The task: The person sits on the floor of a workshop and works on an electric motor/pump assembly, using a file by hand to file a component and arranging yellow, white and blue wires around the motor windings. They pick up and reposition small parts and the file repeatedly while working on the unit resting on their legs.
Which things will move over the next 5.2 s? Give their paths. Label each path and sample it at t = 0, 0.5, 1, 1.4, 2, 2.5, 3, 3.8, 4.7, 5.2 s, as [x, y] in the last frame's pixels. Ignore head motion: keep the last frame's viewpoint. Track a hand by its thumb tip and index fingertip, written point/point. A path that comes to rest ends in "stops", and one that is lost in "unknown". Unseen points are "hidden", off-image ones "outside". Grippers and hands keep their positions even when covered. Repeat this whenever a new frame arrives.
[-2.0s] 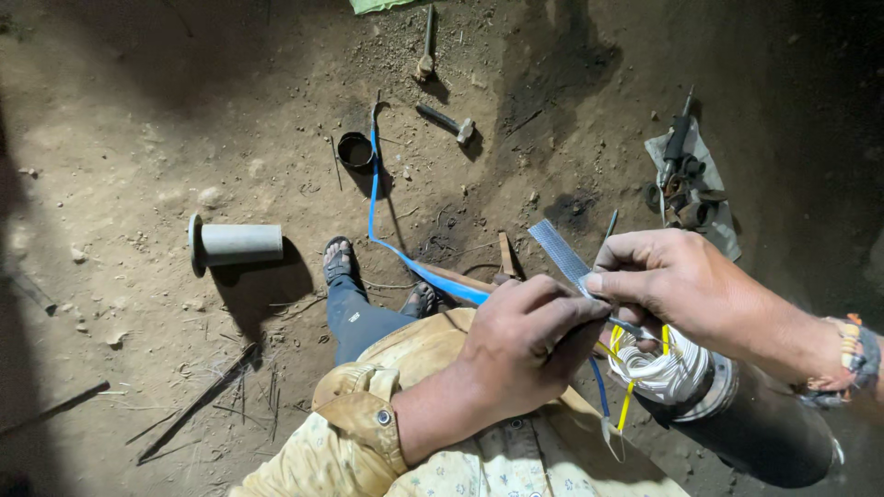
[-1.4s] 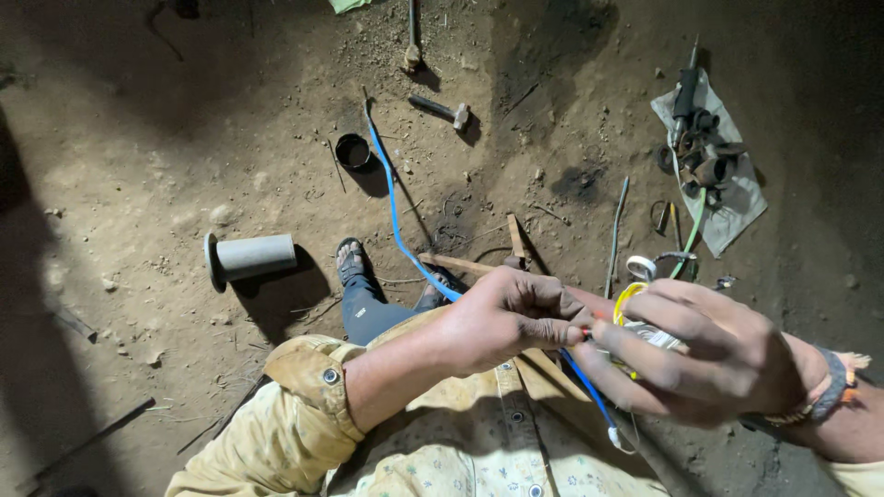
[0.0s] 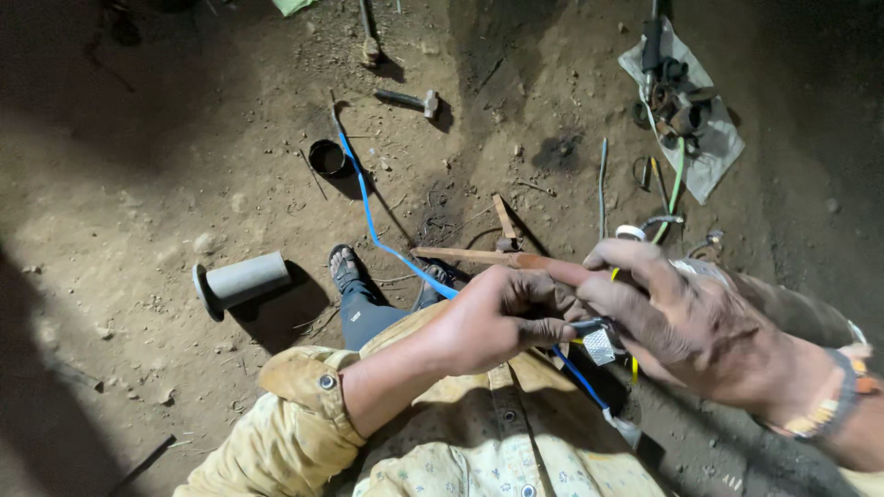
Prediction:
dark grey strip of insulating tape: [598, 345] [631, 407] [636, 283] [587, 259] [642, 419] [630, 257] [619, 359] [626, 253] [623, 322] [623, 341]
long flat blue cable: [380, 244] [393, 243] [382, 244] [391, 239] [397, 232] [390, 226] [398, 234] [391, 228] [403, 230] [418, 223]
left hand: [575, 333]/[594, 310] [592, 331]/[599, 320] [604, 333]/[602, 300] [582, 331]/[602, 311] [599, 330]/[611, 321] [594, 332]/[605, 297] [583, 341]/[605, 320] [599, 342]/[600, 313] [590, 318]/[601, 310] [605, 295]/[617, 285]
right hand: [622, 325]/[577, 280] [636, 388]/[630, 378] [612, 278]/[619, 275] [617, 306]/[612, 266] [647, 373]/[632, 351] [623, 286]/[627, 286] [647, 324]/[618, 282] [621, 279]/[622, 260] [654, 333]/[665, 308] [674, 338]/[676, 295]

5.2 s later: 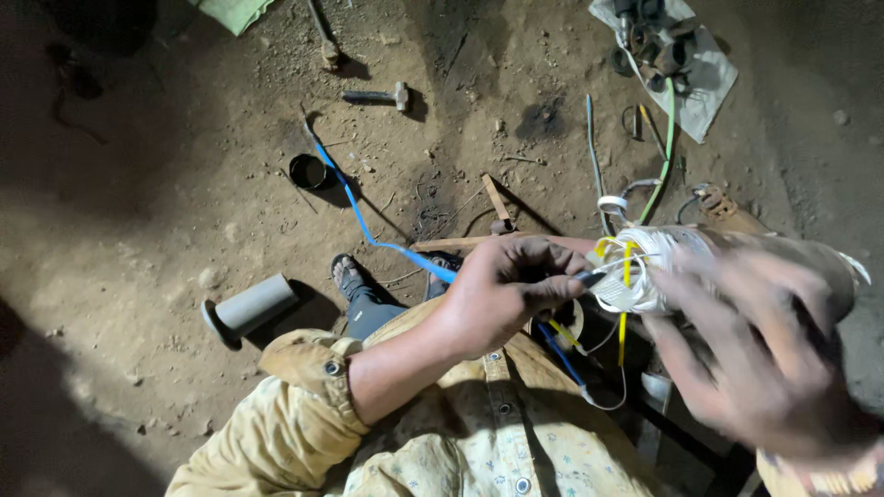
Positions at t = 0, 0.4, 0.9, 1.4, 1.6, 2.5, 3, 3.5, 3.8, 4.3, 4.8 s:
dark grey strip of insulating tape: [602, 330] [604, 347] [597, 247] [570, 214] [605, 309] [573, 217] [579, 336] [562, 220] [560, 228] [586, 312] [584, 238]
long flat blue cable: [377, 243] [369, 242] [356, 242] [364, 240] [367, 242] stops
left hand: [578, 284]/[591, 270] [571, 280]/[586, 265] [588, 301]/[588, 278] [563, 298]/[570, 261] [572, 303]/[595, 273] [572, 303]/[580, 273] [573, 295]/[585, 290] [575, 302]/[588, 264] [569, 298]/[571, 276] [573, 286]/[589, 281] [572, 299]/[585, 256]
right hand: [653, 318]/[646, 277] [620, 311]/[593, 301] [603, 224]/[603, 214] [602, 255]/[604, 207] [621, 266]/[599, 218] [593, 252]/[603, 231] [610, 315]/[594, 309] [592, 247]/[608, 235] [614, 280]/[604, 235] [614, 313]/[593, 310] [589, 244]/[603, 230]

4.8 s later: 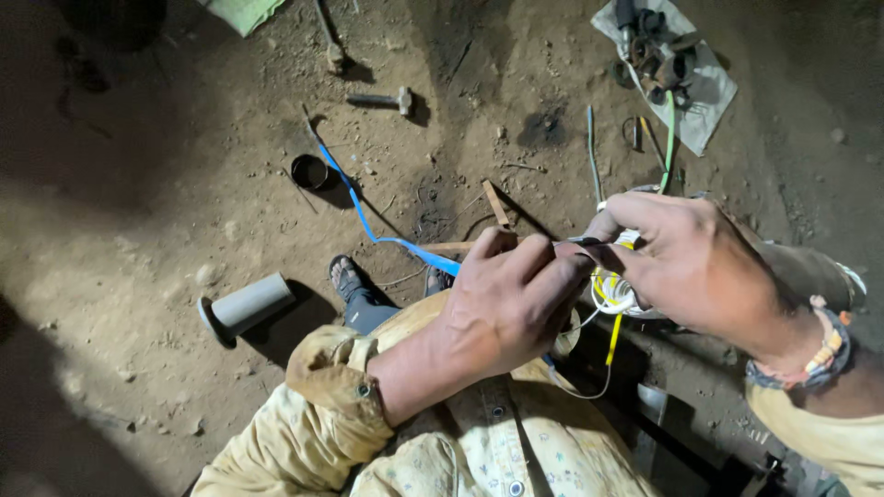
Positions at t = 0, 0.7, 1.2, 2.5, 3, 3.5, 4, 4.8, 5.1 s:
dark grey strip of insulating tape: [586, 243] [594, 372] [576, 222] hidden [608, 340] [551, 207] [570, 334] [526, 225] [565, 329]
long flat blue cable: [376, 240] [376, 243] [379, 234] [367, 244] [369, 245] [365, 244] [372, 251] [351, 248] [362, 249]
left hand: [573, 303]/[588, 261] [579, 301]/[594, 292] [566, 312]/[587, 271] [570, 296]/[571, 280] [577, 302]/[589, 289] [561, 295]/[571, 268] [547, 306]/[574, 285] [560, 298]/[576, 263] [557, 303]/[575, 283]
right hand: [590, 249]/[605, 236] [606, 321]/[600, 305] [590, 260]/[598, 259] [593, 268]/[584, 219] [597, 297]/[573, 269] [559, 235]/[557, 250] [593, 307]/[562, 279] [540, 237]/[536, 241] [584, 291]/[565, 241]

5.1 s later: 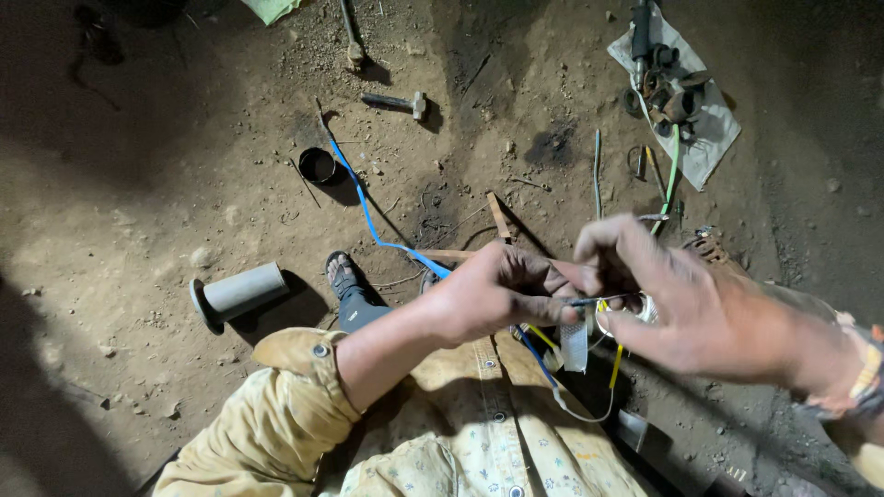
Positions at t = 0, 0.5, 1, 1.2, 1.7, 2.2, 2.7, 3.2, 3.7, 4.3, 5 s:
dark grey strip of insulating tape: [575, 342] [590, 287] [576, 314] [571, 324] [574, 305] [532, 230] [562, 342] [570, 228] [563, 276] [556, 325] [596, 340]
long flat blue cable: [380, 243] [377, 246] [361, 247] [366, 246] [364, 243] [348, 243] [360, 242] [345, 245] [349, 245] [396, 230] [392, 238]
left hand: [569, 315]/[588, 298] [567, 319]/[572, 298] [561, 315]/[571, 290] [557, 318]/[586, 293] [563, 306]/[576, 294] [556, 306]/[561, 277] [551, 313]/[568, 301] [558, 305]/[553, 289] [545, 290]/[543, 270] [531, 328]/[532, 316] [535, 294]/[536, 282]
right hand: [598, 305]/[582, 255] [590, 272]/[577, 246] [573, 264]/[570, 241] [596, 315]/[584, 259] [577, 279]/[567, 264] [553, 255]/[542, 261] [591, 304]/[545, 287] [573, 249]/[574, 250] [590, 270]/[595, 234] [567, 350]/[569, 338] [588, 373]/[588, 355]

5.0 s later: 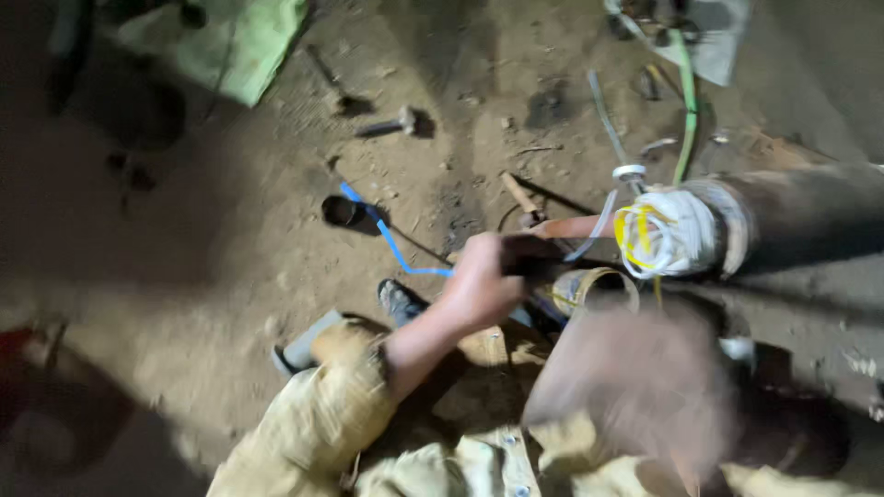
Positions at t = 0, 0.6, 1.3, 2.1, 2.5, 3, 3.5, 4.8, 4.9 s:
dark grey strip of insulating tape: [625, 293] [665, 295] hidden hidden [607, 303] [613, 269] [587, 283] [641, 218] [620, 224]
long flat blue cable: [402, 264] [422, 246] [506, 229] [464, 219] [474, 229] [480, 237] [489, 238] [487, 252] [482, 256]
left hand: [552, 268]/[550, 256] [533, 285]/[533, 269] [575, 307]/[552, 251] [587, 259]/[577, 251] [586, 269]/[594, 258] [586, 279]/[588, 256] [582, 277]/[598, 257] [630, 278]/[644, 256] [626, 277]/[639, 255]
right hand: [619, 331]/[615, 312] [686, 304]/[657, 319] [796, 276]/[774, 301] [539, 348]/[533, 331] [615, 321]/[605, 292] [631, 285]/[625, 269] [602, 283]/[597, 268] [644, 199]/[643, 185] [618, 207]/[622, 201]

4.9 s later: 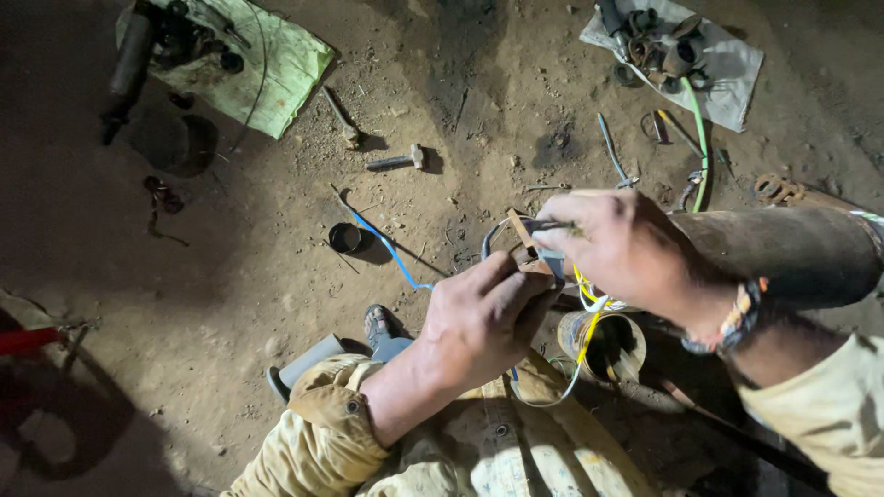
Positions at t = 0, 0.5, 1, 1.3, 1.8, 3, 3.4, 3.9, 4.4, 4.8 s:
dark grey strip of insulating tape: [550, 253] [548, 319] [568, 312] [554, 234] [543, 323] [550, 323] [535, 278] [550, 249] [522, 341] [544, 269]
long flat blue cable: [407, 275] [397, 277] [375, 293] [371, 287] [387, 275] [381, 274] [360, 297] [368, 286] [366, 276] [341, 302]
left hand: [546, 302]/[553, 281] [530, 306]/[535, 287] [550, 307]/[564, 294] [554, 308]/[557, 266] [524, 315]/[539, 300] [515, 315]/[540, 297] [536, 307]/[547, 283] [530, 301]/[540, 275] [513, 307]/[535, 291] [528, 302]/[523, 275]
right hand: [546, 236]/[553, 231] [578, 301]/[555, 268] [571, 280]/[554, 261] [550, 238]/[562, 262] [583, 288]/[531, 250] [591, 291]/[542, 261] [546, 281]/[536, 259] [556, 245]/[545, 225] [554, 301]/[498, 281] [542, 245]/[539, 237]

